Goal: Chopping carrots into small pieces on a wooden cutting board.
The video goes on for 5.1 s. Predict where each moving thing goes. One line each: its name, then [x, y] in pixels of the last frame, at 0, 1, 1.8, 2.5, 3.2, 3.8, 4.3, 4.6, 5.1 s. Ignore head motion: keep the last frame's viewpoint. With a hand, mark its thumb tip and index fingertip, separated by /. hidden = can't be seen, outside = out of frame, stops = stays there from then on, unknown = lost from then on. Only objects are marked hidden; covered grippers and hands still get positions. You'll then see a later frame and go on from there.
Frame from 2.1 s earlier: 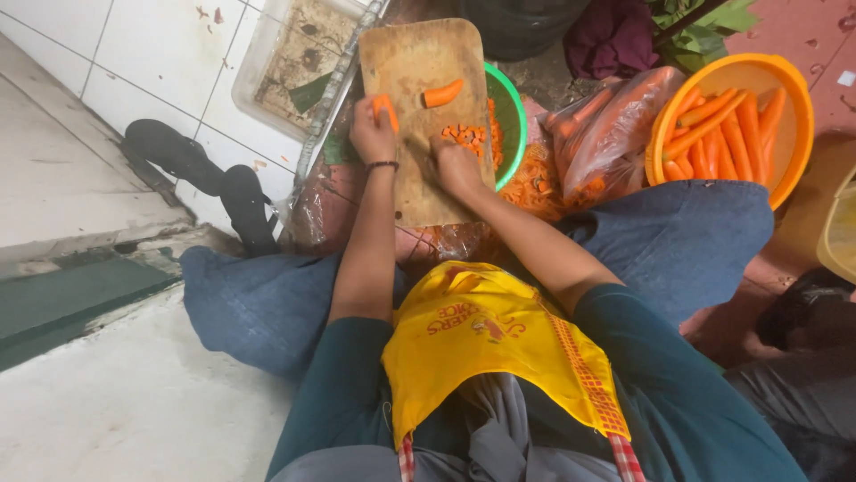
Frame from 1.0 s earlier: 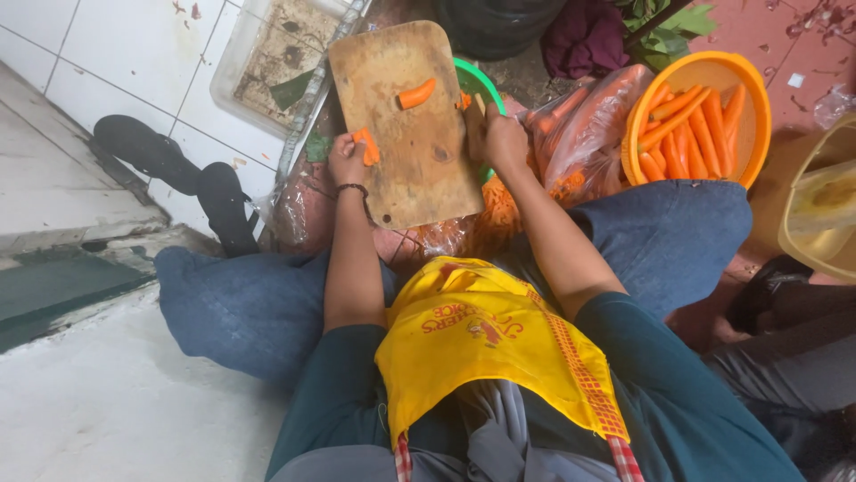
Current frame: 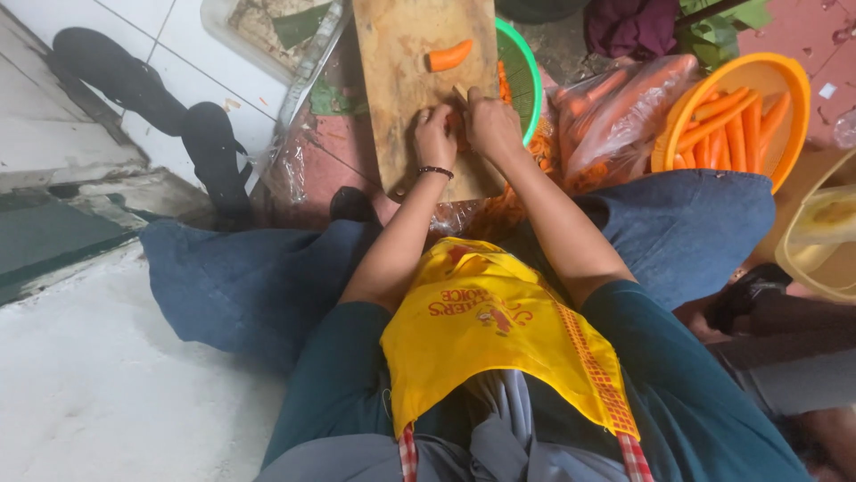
crinkle cutter with wooden handle: [463, 102] [465, 100] [514, 92] [514, 98] [483, 109] [485, 109] [478, 105] [486, 108] [478, 108]
short carrot piece: [452, 122] [458, 121] [458, 130] [468, 119] [466, 125] stops
left hand: [448, 124]/[450, 111] [450, 118]/[450, 109] [441, 125]/[460, 109] [466, 128]/[468, 111] [465, 139]/[464, 111] [465, 143]/[463, 114] [464, 142]/[468, 110] [467, 143]/[469, 116] [460, 141]/[465, 114]
right hand: [470, 111]/[477, 105] [469, 110]/[479, 100] [508, 98]/[521, 93] [508, 106]/[524, 93] [487, 121]/[494, 112] [490, 118]/[497, 107] [487, 111]/[493, 105] [491, 120]/[496, 106] [486, 120]/[491, 107]

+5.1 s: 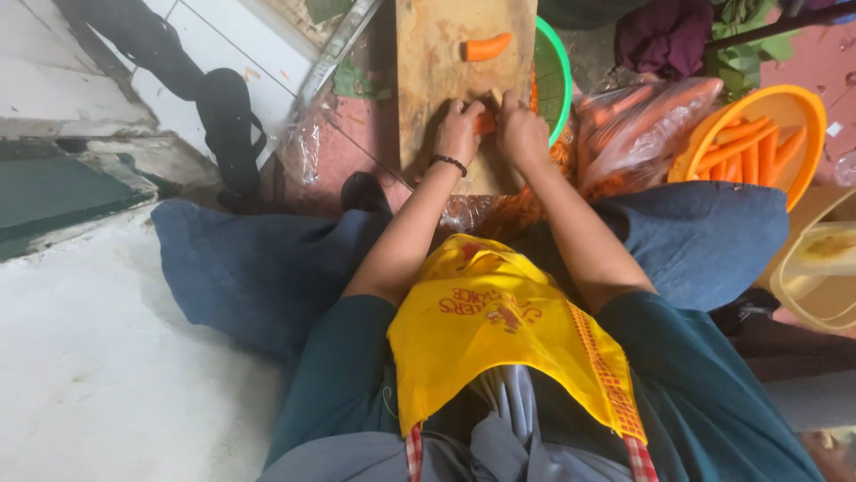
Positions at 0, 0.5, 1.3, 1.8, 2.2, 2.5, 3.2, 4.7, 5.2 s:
crinkle cutter with wooden handle: [496, 103] [492, 102] [476, 93] [487, 112] [545, 99] [486, 102] [482, 91] [464, 98] [463, 95]
curved tapered carrot piece: [487, 47] [487, 47] [487, 47] [509, 54] [482, 108] [473, 118] [466, 117] [500, 89] [500, 89]
left hand: [473, 135]/[481, 108] [466, 124]/[477, 99] [459, 113]/[463, 85] [469, 58]/[483, 34] [445, 94]/[467, 90] [455, 106]/[454, 88] [461, 110]/[460, 93] [453, 110]/[454, 101] [448, 103]/[452, 101]
right hand: [503, 117]/[510, 104] [498, 115]/[505, 104] [480, 118]/[488, 102] [483, 122]/[496, 109] [542, 107]/[555, 99] [490, 115]/[502, 103] [485, 105]/[497, 96] [458, 118]/[475, 107] [469, 108]/[477, 98]

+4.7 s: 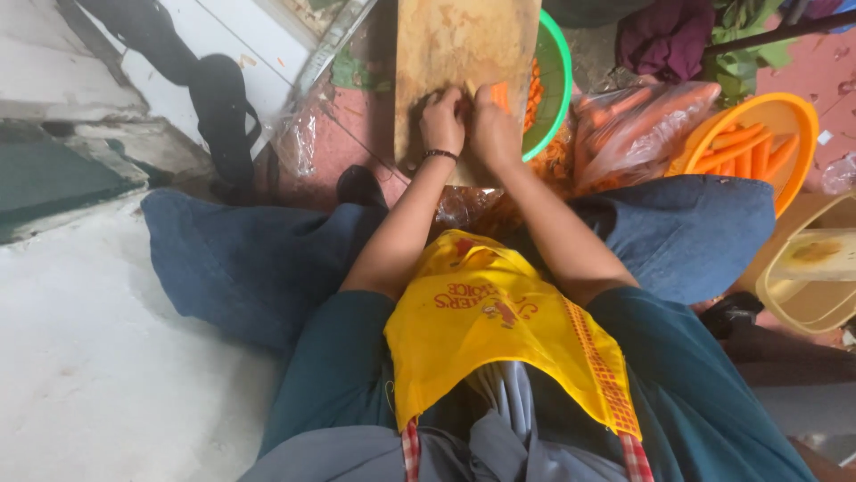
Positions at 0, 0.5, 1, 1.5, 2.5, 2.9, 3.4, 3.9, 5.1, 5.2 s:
crinkle cutter with wooden handle: [471, 95] [469, 92] [493, 89] [492, 104] [474, 97] [478, 104] [470, 102] [489, 107] [507, 107] [513, 99]
curved tapered carrot piece: [499, 98] [499, 98] [499, 98] [499, 98] [499, 98] [499, 98] [499, 98] [499, 98] [459, 109] [458, 111]
left hand: [458, 107]/[460, 98] [454, 100]/[458, 98] [457, 108]/[459, 94] [459, 131]/[464, 107] [459, 117]/[470, 97] [464, 124]/[467, 117] [456, 112]/[462, 105] [453, 107]/[457, 104] [453, 105]/[450, 89] [454, 107]/[451, 91]
right hand: [464, 115]/[481, 104] [475, 105]/[483, 95] [483, 101]/[503, 96] [497, 119]/[507, 109] [486, 117]/[491, 107] [483, 116]/[493, 104] [478, 123]/[487, 112] [491, 122]/[503, 108] [506, 112]/[520, 113] [514, 110]/[526, 104]

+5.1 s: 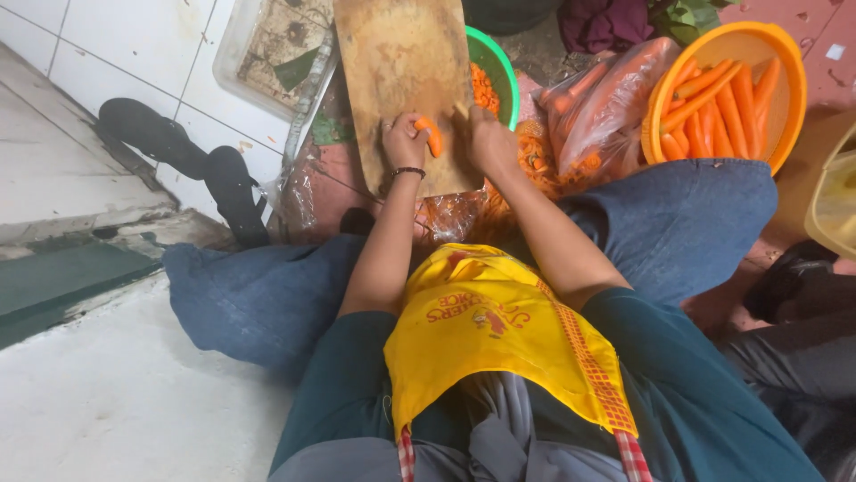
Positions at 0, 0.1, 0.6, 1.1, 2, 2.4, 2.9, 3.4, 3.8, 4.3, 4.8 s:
crinkle cutter with wooden handle: [461, 118] [466, 109] [425, 113] [426, 114] [422, 117] [453, 124] [440, 119] [432, 121] [433, 118] [430, 115] [422, 120]
left hand: [426, 132]/[417, 119] [426, 133]/[417, 121] [426, 135]/[423, 127] [425, 136]/[421, 128] [415, 127]/[416, 121] [429, 142]/[413, 124] [434, 153]/[436, 131] [429, 148]/[432, 127] [425, 137]/[427, 120] [417, 142]/[423, 130] [420, 141]/[421, 132]
right hand: [462, 123]/[476, 120] [469, 118]/[480, 110] [437, 125]/[442, 115] [437, 123]/[443, 115] [428, 133]/[437, 118] [454, 136]/[467, 124] [455, 128]/[458, 121] [451, 134]/[448, 122] [453, 130]/[450, 120] [445, 127]/[445, 119] [439, 135]/[441, 125]

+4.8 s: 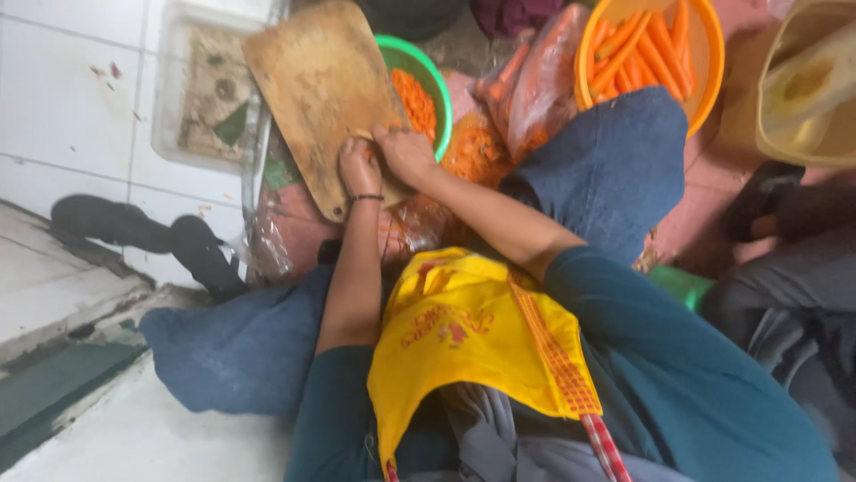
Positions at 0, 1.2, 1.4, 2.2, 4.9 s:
wooden cutting board: [330, 111] [330, 111] [330, 111] [345, 99] [371, 124]
crinkle cutter with wooden handle: [364, 135] [363, 139] [367, 136] [409, 93] [674, 52]
left hand: [372, 155]/[369, 146] [365, 152]/[366, 150] [366, 154]/[366, 150] [332, 149]/[311, 148] [342, 153]/[328, 145]
right hand: [384, 145]/[383, 135] [384, 147]/[381, 136] [383, 147]/[385, 135] [421, 103]/[424, 94] [683, 44]/[679, 48]

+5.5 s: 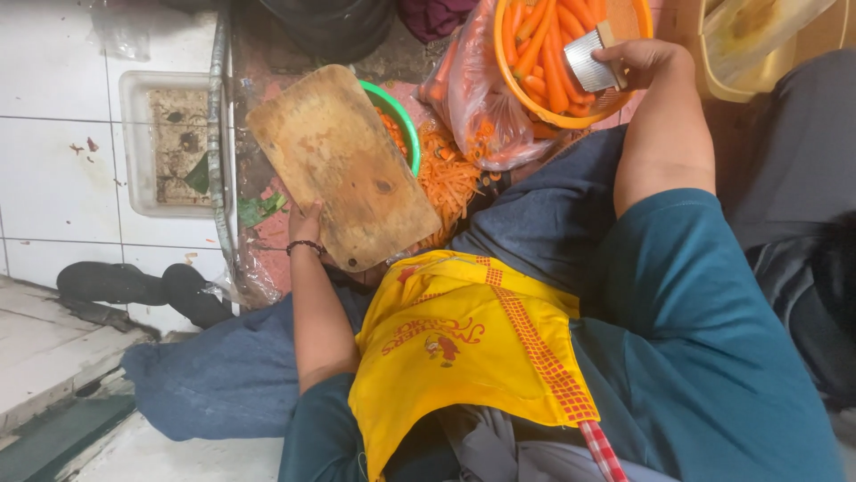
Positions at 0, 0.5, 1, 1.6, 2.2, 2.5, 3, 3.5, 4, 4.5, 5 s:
crinkle cutter with wooden handle: [593, 60] [594, 52] [473, 152] [364, 148] [351, 163] [361, 162] [403, 113] [370, 173] [403, 109] [337, 169] [334, 165]
long whole peeled carrot: hidden hidden [418, 121] [330, 208] [332, 213] [335, 214] [329, 208] [347, 211] [347, 188] [350, 194] [351, 185]
left hand: [319, 201]/[307, 193] [321, 200]/[300, 193] [399, 198]/[370, 152] [358, 197]/[347, 173] [360, 194]/[357, 173] [365, 198]/[350, 170] [320, 216]/[278, 204] [341, 238]/[304, 229] [348, 220]/[318, 212] [354, 223]/[325, 208] [358, 216]/[328, 204]
right hand: [594, 58]/[594, 54] [594, 43]/[596, 48] [469, 157]/[464, 134] [379, 154]/[376, 139] [373, 166]/[363, 156] [377, 166]/[370, 154] [402, 120]/[412, 113] [389, 176]/[380, 165] [397, 122]/[413, 111] [360, 169]/[351, 162] [355, 168]/[350, 159]

